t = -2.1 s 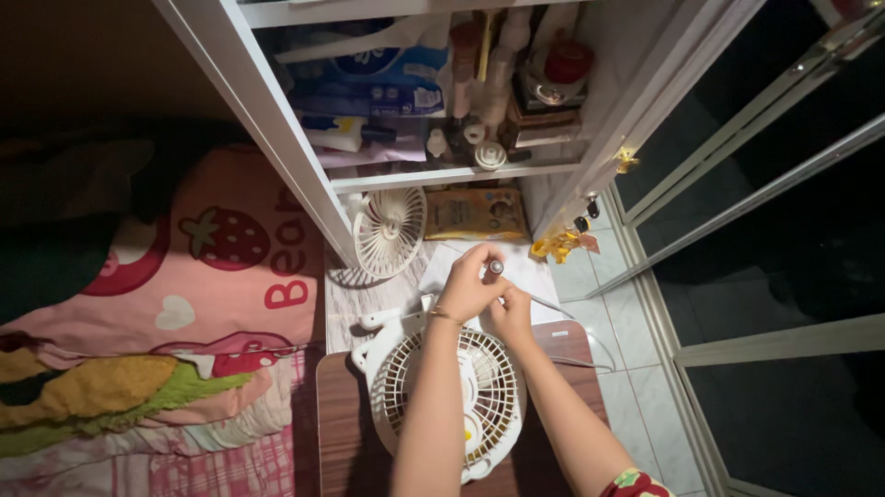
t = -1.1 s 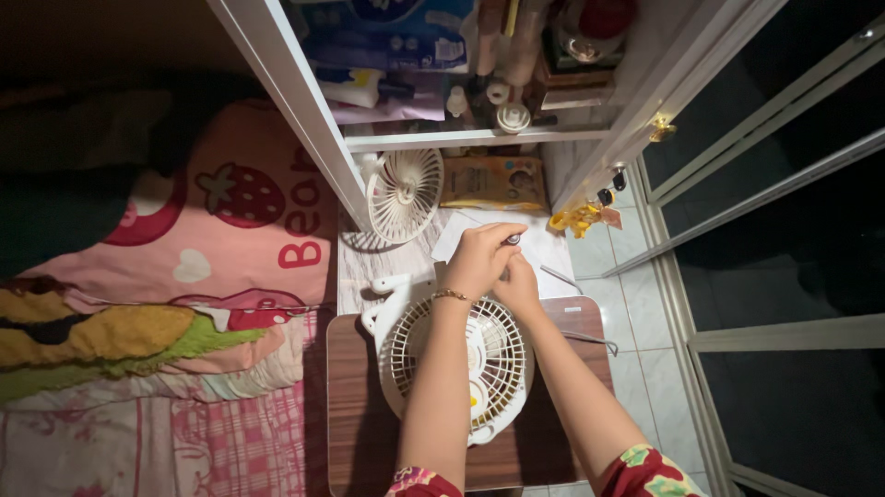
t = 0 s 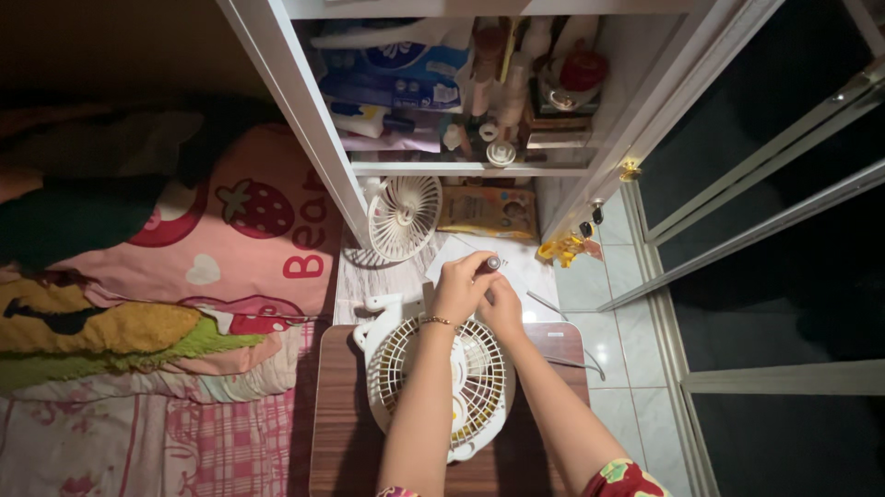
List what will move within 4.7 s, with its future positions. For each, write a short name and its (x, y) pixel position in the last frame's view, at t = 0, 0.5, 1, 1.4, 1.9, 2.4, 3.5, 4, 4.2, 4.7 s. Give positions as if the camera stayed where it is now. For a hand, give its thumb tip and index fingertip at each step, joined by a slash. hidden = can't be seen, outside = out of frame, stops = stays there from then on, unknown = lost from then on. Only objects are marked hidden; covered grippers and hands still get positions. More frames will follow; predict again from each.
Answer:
yellow and white cartoon desk fan: (438, 380) (439, 375) (439, 374) (437, 373) (405, 342) (414, 363) (428, 371) (435, 385) stops
orange-handled screwdriver: (489, 266) (491, 267) (493, 263) (488, 271) (501, 245) (442, 265) (537, 299) (541, 301) (540, 301) (539, 314)
left hand: (495, 274)/(493, 255) (503, 269)/(488, 257) (510, 262)/(503, 254) (512, 254)/(490, 274) (513, 207)/(506, 226) (457, 237)/(460, 245) (460, 312)/(462, 308) (460, 326)/(464, 317) (460, 324)/(464, 317) (457, 333)/(463, 324)
right hand: (476, 291)/(480, 277) (472, 288)/(480, 275) (471, 290)/(484, 271) (475, 285)/(486, 280) (472, 283)/(483, 271) (476, 303)/(483, 286) (519, 310)/(508, 305) (524, 316)/(514, 310) (524, 318)/(513, 311) (534, 324)/(534, 322)

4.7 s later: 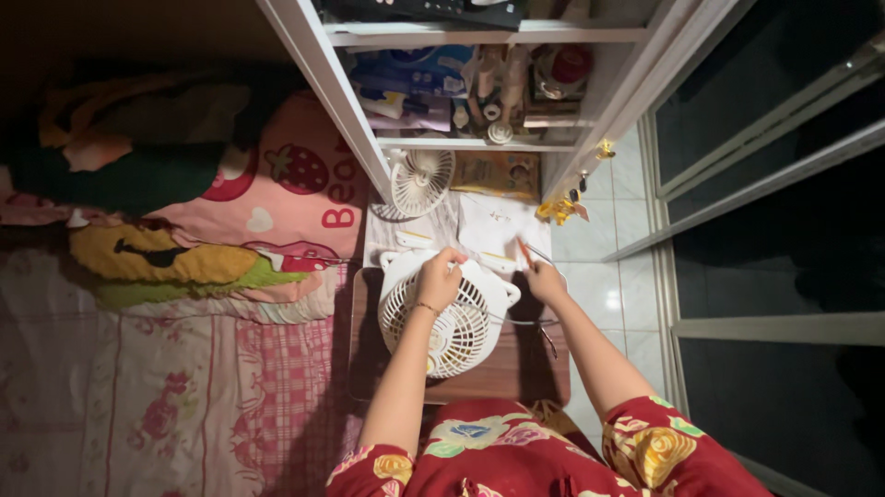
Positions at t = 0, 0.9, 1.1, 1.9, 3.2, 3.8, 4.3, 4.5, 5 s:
yellow and white cartoon desk fan: (442, 312) (476, 289) (486, 289) (453, 277) (443, 267) (448, 272) (446, 280) (444, 276) (441, 270)
left hand: (457, 267)/(462, 261) (443, 279)/(438, 265) (447, 280)/(440, 266) (383, 246)/(398, 253) (405, 265)/(386, 251) (405, 268)/(387, 252) (401, 261)/(376, 253) (397, 259)/(380, 253) (398, 259)/(387, 257)
right hand: (523, 264)/(525, 262) (499, 266)/(493, 259) (482, 267)/(471, 269) (492, 254)/(518, 249) (475, 258)/(504, 234) (519, 249)/(517, 240) (497, 275)/(496, 270) (497, 269)/(498, 264) (501, 250)/(502, 257)

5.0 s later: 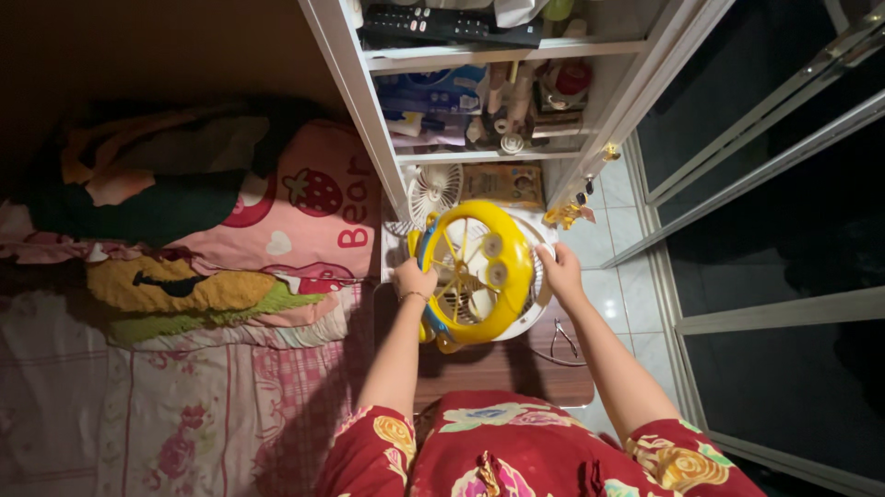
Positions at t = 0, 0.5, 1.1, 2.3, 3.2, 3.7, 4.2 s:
left hand: (434, 267)/(422, 266) (438, 253)/(439, 250) (419, 241)/(432, 238) (426, 264)/(417, 261) (434, 266)/(416, 263) (428, 268)/(413, 264) (447, 268)/(438, 267)
right hand: (539, 249)/(539, 256) (516, 224)/(532, 235) (508, 223)/(527, 238) (536, 246)/(537, 257) (529, 270)/(537, 268) (542, 267)/(540, 274) (527, 240)/(533, 246)

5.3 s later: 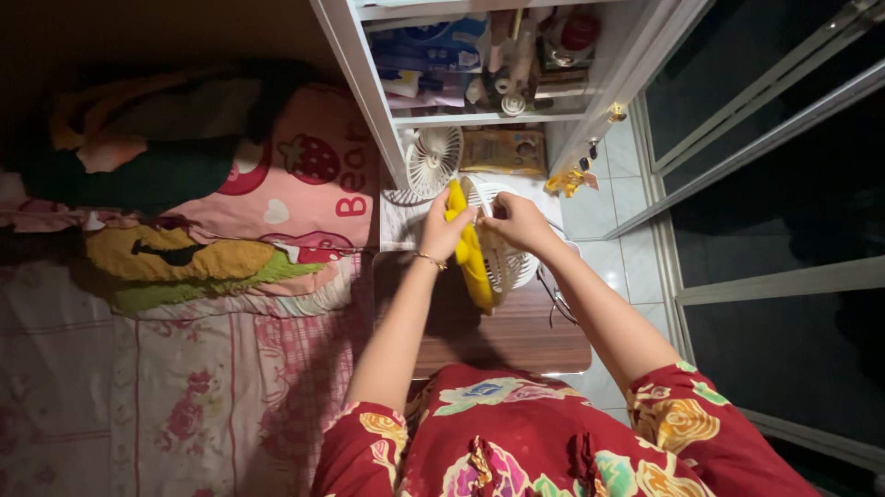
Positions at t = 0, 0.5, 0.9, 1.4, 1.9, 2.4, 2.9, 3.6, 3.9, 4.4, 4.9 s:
yellow and white cartoon desk fan: (488, 246) (472, 244) (464, 242) (462, 243) (459, 244) (459, 247) (460, 246) (465, 240) (465, 238) (480, 227) (491, 219)
left hand: (473, 210)/(456, 187) (429, 204)/(425, 186) (409, 198)/(403, 185) (405, 205)/(403, 191) (392, 210)/(392, 196) (385, 217)/(386, 203) (382, 218)/(384, 204) (395, 207)/(391, 189) (406, 201)/(399, 194) (465, 192)/(448, 175) (467, 188)/(452, 170)
right hand: (482, 221)/(498, 215) (474, 211)/(490, 209) (473, 205)/(491, 205) (486, 201)/(500, 205) (487, 201)/(502, 206) (487, 201)/(499, 207) (491, 201)/(500, 205) (490, 197)/(499, 200) (487, 194)/(500, 199) (505, 177)/(509, 185) (555, 177)/(551, 181)

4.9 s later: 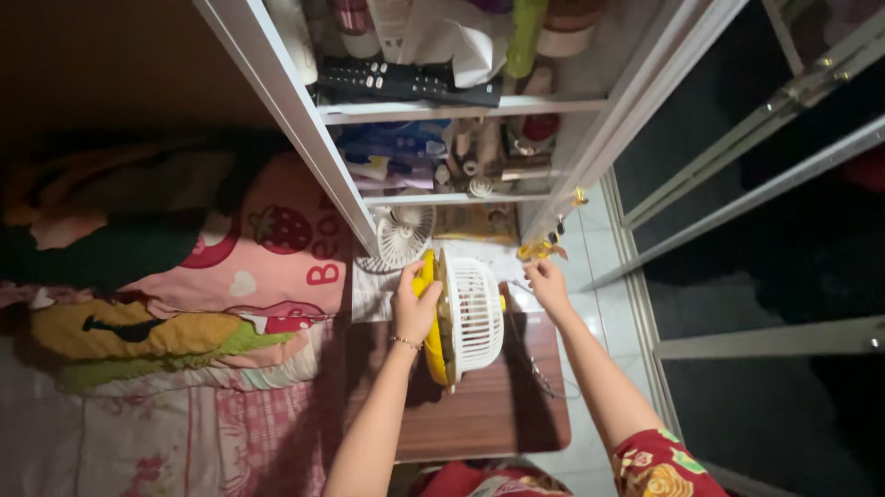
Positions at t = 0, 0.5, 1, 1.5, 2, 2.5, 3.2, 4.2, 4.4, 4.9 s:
yellow and white cartoon desk fan: (460, 315) (458, 321) (458, 325) (460, 322) (456, 333) (459, 322) (457, 321) (462, 313) stops
white tissue: hidden hidden hidden (416, 139) (425, 281) (422, 312) (411, 311) (417, 272) (424, 266) (441, 262)
left hand: (437, 284)/(423, 266) (440, 287)/(424, 269) (439, 288)/(422, 271) (438, 291)/(419, 274) (417, 291)/(412, 275) (404, 289)/(398, 276) (399, 290)/(393, 281) (405, 289)/(399, 281) (410, 289)/(401, 281) (399, 284)/(393, 276)
right hand: (525, 265)/(522, 268) (453, 186)/(454, 168) (409, 143)/(414, 136) (428, 130)/(411, 131) (436, 300)/(441, 268) (431, 331)/(433, 325) (411, 313)/(406, 313) (407, 290)/(412, 287) (412, 287)/(416, 285) (444, 258)/(436, 253)

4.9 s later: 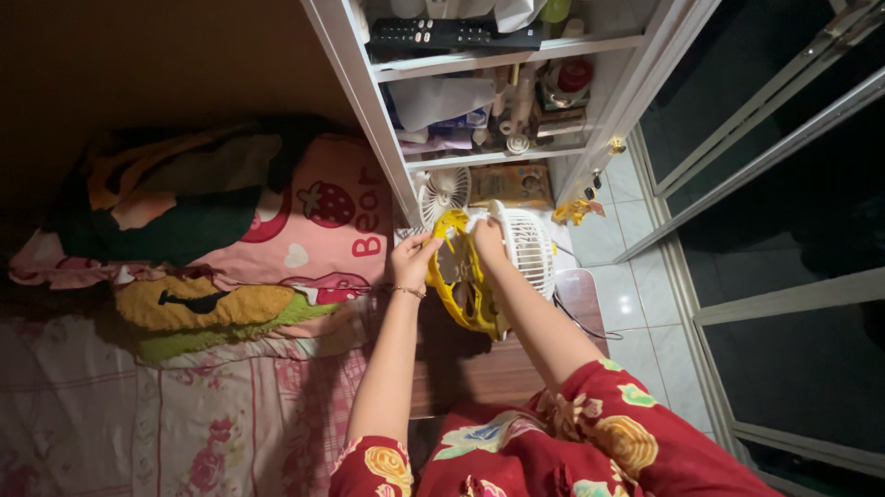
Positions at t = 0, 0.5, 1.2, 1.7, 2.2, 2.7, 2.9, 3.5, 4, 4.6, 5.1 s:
white tissue: (477, 221) (470, 213) (474, 205) (475, 215) (472, 216) (461, 227) (464, 224) (459, 263) (463, 288) (460, 283) (449, 294)
left hand: (438, 241)/(431, 234) (454, 241)/(445, 233) (460, 240)/(449, 232) (448, 244)/(437, 234) (449, 244)/(441, 233) (446, 244)/(439, 234) (442, 247)/(437, 236) (449, 246)/(438, 239) (456, 247)/(440, 234) (436, 255)/(435, 246) (435, 258)/(435, 247)
right hand: (481, 216)/(472, 213) (455, 216)/(471, 209) (462, 213)/(473, 213) (466, 223)/(465, 222) (462, 237)/(465, 235) (453, 242)/(455, 232) (466, 228)/(469, 225) (459, 275)/(460, 278) (465, 308)/(459, 302) (469, 299)/(468, 278) (453, 307)/(455, 299)

